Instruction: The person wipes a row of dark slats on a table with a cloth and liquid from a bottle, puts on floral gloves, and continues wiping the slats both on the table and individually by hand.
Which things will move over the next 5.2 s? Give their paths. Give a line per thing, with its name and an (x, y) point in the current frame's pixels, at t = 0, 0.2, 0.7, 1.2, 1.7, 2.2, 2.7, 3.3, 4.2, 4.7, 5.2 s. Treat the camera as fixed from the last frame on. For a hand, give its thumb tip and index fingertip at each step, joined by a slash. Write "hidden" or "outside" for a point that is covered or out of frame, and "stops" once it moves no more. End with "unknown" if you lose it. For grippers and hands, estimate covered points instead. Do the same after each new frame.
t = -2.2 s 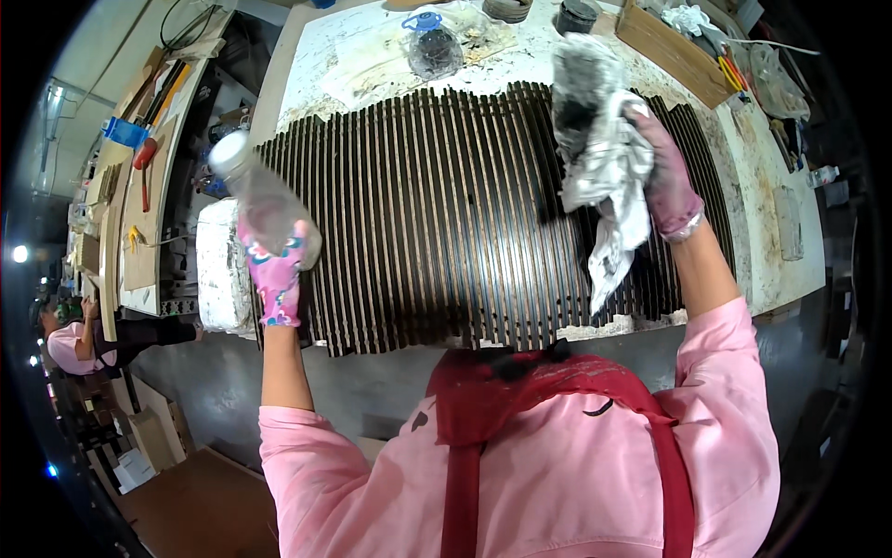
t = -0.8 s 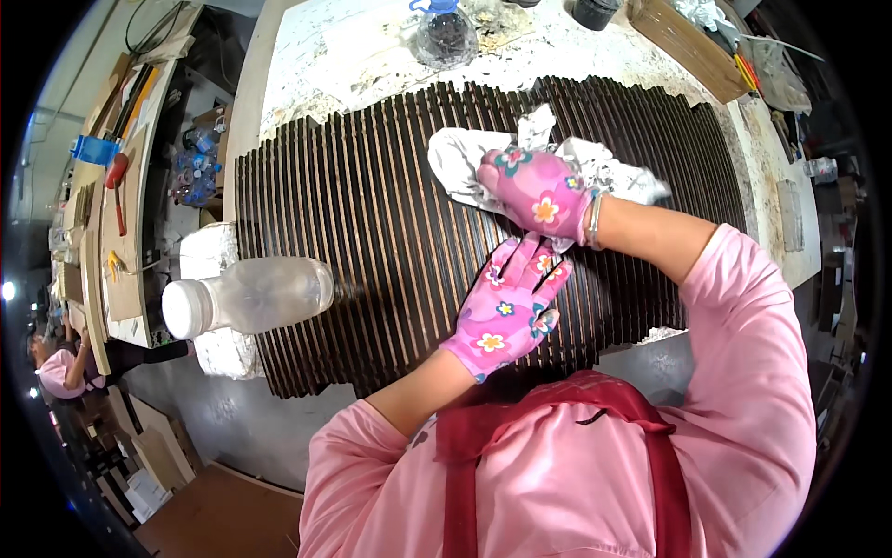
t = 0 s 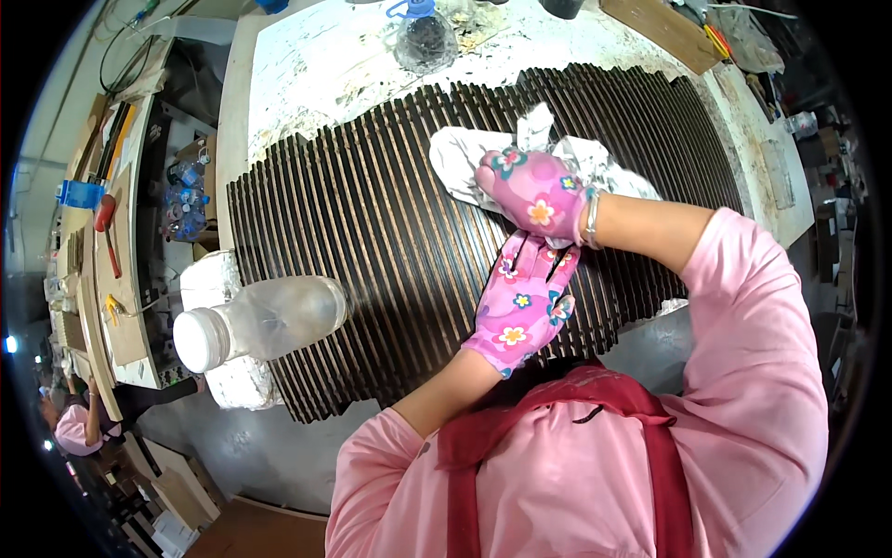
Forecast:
clear plastic bottle with white cap: (262, 321) (262, 321) (262, 321) (262, 321) (251, 300) (276, 366) (245, 451) (249, 447) (238, 449) (276, 356) (407, 318)
stained white cloth: (516, 162) (507, 95) (529, 102) (562, 114) (534, 132) (448, 139) (433, 271) (313, 197) (441, 144) (572, 153) (582, 197)
left hand: (570, 298)/(569, 253) (578, 302)/(581, 251) (573, 303)/(576, 253) (492, 328)/(490, 297) (302, 288)/(235, 293) (332, 343)/(281, 338) (291, 418)/(242, 420) (294, 427)/(255, 417) (279, 431)/(231, 412) (325, 358)/(275, 326) (430, 310)/(362, 302)
right hand: (491, 182)/(489, 167) (471, 100)/(486, 102) (485, 116)/(511, 107) (537, 79)/(537, 75) (519, 140)/(515, 121) (423, 171)/(432, 164) (393, 275)/(389, 251) (289, 236)/(301, 227) (379, 213)/(391, 206) (523, 166)/(524, 155) (557, 192)/(551, 185)

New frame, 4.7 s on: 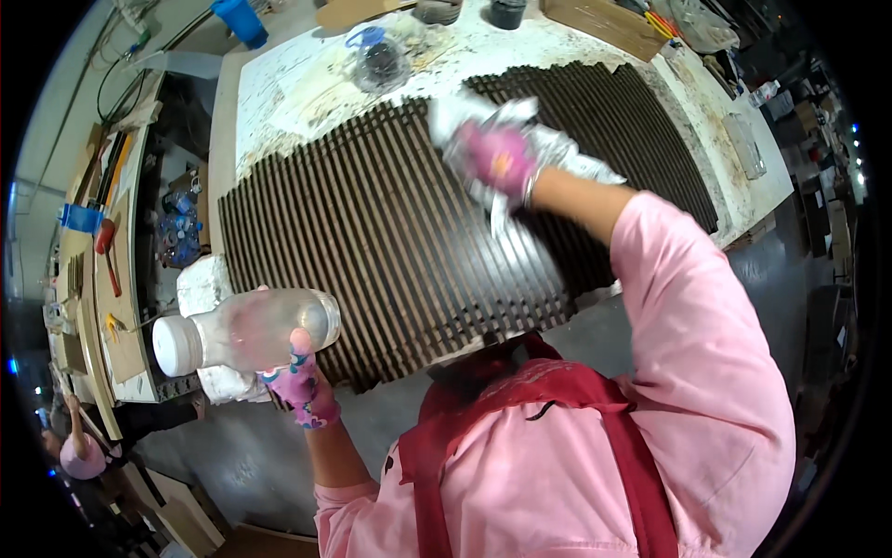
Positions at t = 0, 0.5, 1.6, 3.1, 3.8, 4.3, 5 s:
clear plastic bottle with white cap: (248, 331) (345, 286) (319, 282) (691, 78) (725, 145) (730, 136) (722, 129)
stained white cloth: (502, 146) (521, 186) (608, 124) (713, 166) (705, 166) (710, 168) (695, 178)
left hand: (292, 340)/(251, 316) (375, 287)/(319, 286) (350, 279)/(299, 289) (668, 101)/(659, 58) (686, 158)/(707, 127) (700, 131)/(712, 117) (696, 121)/(703, 113)
right hand: (459, 165)/(460, 156) (494, 184)/(490, 180) (590, 119)/(586, 116) (729, 178)/(724, 166) (712, 155)/(706, 149) (717, 163)/(712, 153) (705, 170)/(699, 161)

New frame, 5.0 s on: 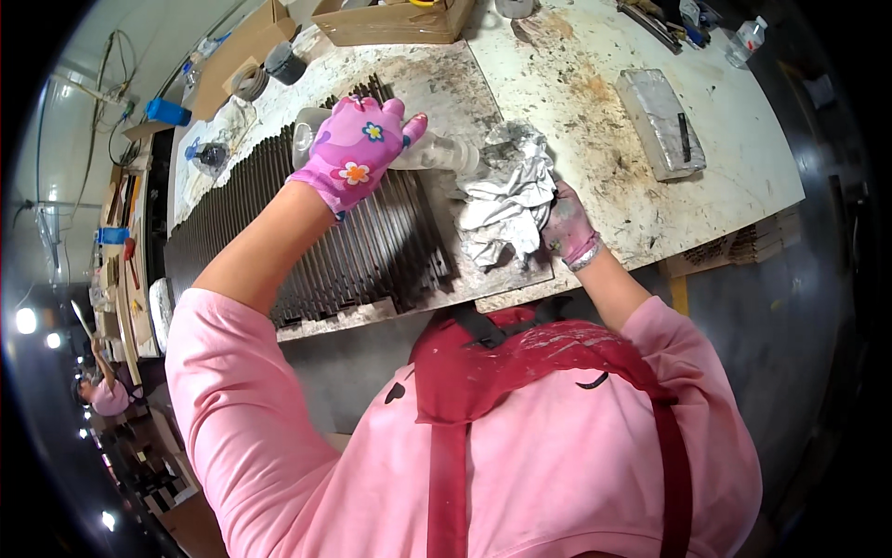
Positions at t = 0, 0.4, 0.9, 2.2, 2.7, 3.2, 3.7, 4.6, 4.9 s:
clear plastic bottle with white cap: (390, 146) (377, 149) (307, 30) (342, 50) stops
stained white cloth: (509, 195) (505, 188) (504, 189) (611, 176) (612, 120) (585, 57) (454, 179) (513, 41) (540, 45)
dark wooden slat: (422, 188) (422, 188) (422, 188) (463, 152) (455, 173) (474, 177) stops
left hand: (369, 145)/(420, 114) (396, 167)/(432, 122) (333, 52)/(312, 28) (455, 56)/(441, 60) (466, 281)/(425, 257) (496, 288)/(435, 269) (495, 277)/(434, 269) (499, 283)/(452, 266) (500, 288)/(458, 262)
right hand: (543, 178)/(519, 168) (541, 164)/(510, 153) (556, 189)/(531, 174) (632, 198)/(627, 173) (647, 125)/(649, 101) (631, 56)/(613, 44) (469, 211)/(449, 190) (497, 45)/(502, 33) (532, 25)/(526, 22)

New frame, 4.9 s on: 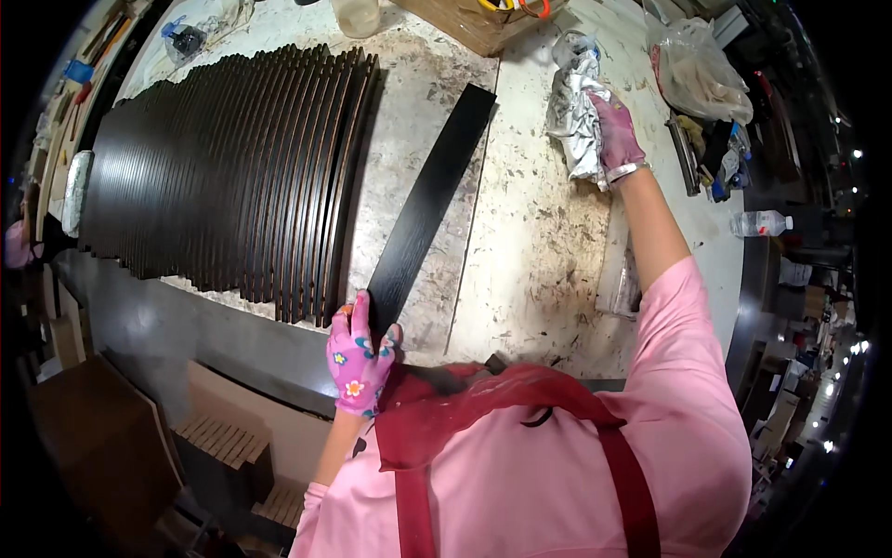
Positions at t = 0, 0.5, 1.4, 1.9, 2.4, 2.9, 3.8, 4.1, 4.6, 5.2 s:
stained white cloth: (576, 114) (515, 158) (488, 128) (515, 111) (514, 116) (507, 118) (427, 175) (401, 297) (419, 244) (438, 157)
dark wooden slat: (429, 202) (426, 245) (415, 254) (420, 243) (412, 248) (412, 245) (399, 262) (410, 231) (412, 255) (402, 253)
left hand: (393, 336)/(363, 295) (392, 382)/(353, 341) (374, 371)/(355, 374) (388, 385)/(355, 347) (387, 383)/(356, 348) (389, 379)/(357, 342) (352, 353)/(397, 351) (357, 349)/(403, 353) (356, 365)/(391, 362) (357, 361)/(382, 364)
right hand: (584, 92)/(579, 84) (496, 165)/(499, 138) (466, 134)/(473, 121) (472, 111)/(476, 100) (483, 122)/(483, 110) (468, 129)/(476, 113) (408, 183)/(408, 190) (393, 310)/(375, 295) (391, 269)/(388, 250) (418, 179)/(422, 156)

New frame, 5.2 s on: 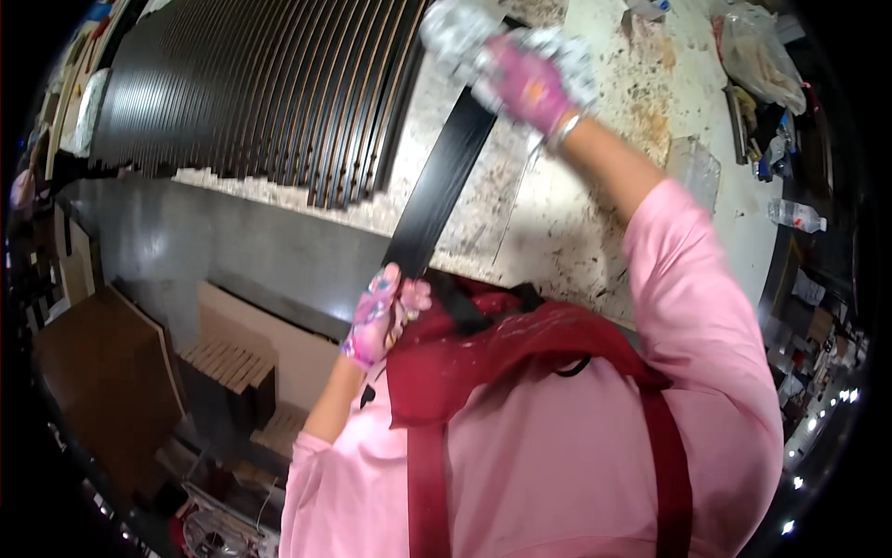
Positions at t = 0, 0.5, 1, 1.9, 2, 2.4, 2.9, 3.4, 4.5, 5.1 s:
stained white cloth: (502, 59) (596, 99) (720, 171) (628, 224) (621, 215) (644, 199) (699, 317) (624, 257) (558, 105) (441, 164)
dark wooden slat: (452, 153) (485, 121) (593, 131) (604, 149) (604, 149) (610, 164) (662, 195) (667, 165) stops
dark wooden slat: (404, 84) (404, 84) (404, 84) (404, 84) (404, 84) (404, 84) (404, 84) (404, 84) (459, 120) (475, 89)
plastic-wrapped grey block: (693, 174) (693, 174) (693, 174) (693, 174) (693, 174) (693, 174) (699, 199) (707, 192) stops
left hand: (388, 269)/(414, 276) (442, 236)/(404, 177) (572, 243)/(556, 176) (548, 218)/(544, 165) (575, 180)/(568, 129) (617, 164)/(627, 119) (652, 182)/(659, 144) (373, 143)/(364, 76) (436, 237)/(387, 194) (434, 239)/(397, 206)
right hand: (479, 76)/(483, 57) (618, 61)/(612, 49) (753, 162)/(746, 148) (651, 202)/(647, 186) (645, 191)/(641, 177) (669, 183)/(663, 167) (711, 289)/(700, 265) (636, 243)/(611, 214) (561, 111)/(554, 93) (427, 173)/(417, 159)

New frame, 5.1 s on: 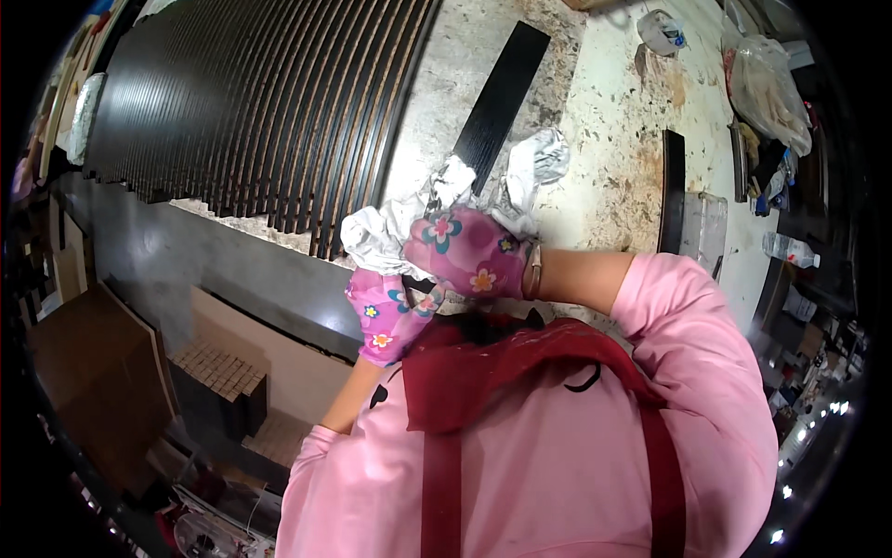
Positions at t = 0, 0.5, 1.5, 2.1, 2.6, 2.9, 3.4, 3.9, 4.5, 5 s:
stained white cloth: (446, 209) (485, 83) (558, 58) (622, 140) (611, 159) (447, 165) (522, 61) (439, 233) (476, 241) (514, 286)
dark wooden slat: (485, 133) (466, 162) (502, 170) (503, 138) (445, 178) (441, 200) (436, 191) (446, 182) (466, 192) (487, 165)
left hand: (436, 282)/(400, 249) (434, 290)/(399, 260) (407, 266)/(389, 230) (509, 294)/(514, 261) (391, 288)/(436, 269) (379, 293)/(427, 303) (371, 286)/(419, 294) (400, 290)/(446, 290) (426, 280)/(487, 294) (430, 252)/(484, 261)
right hand: (432, 219)/(422, 202) (477, 95)/(483, 88) (558, 33)/(563, 22) (656, 119)/(643, 104) (608, 154)/(600, 137) (419, 215)/(422, 187) (502, 50)/(512, 26) (443, 265)/(420, 231) (482, 284)/(462, 255) (500, 347)/(492, 331)

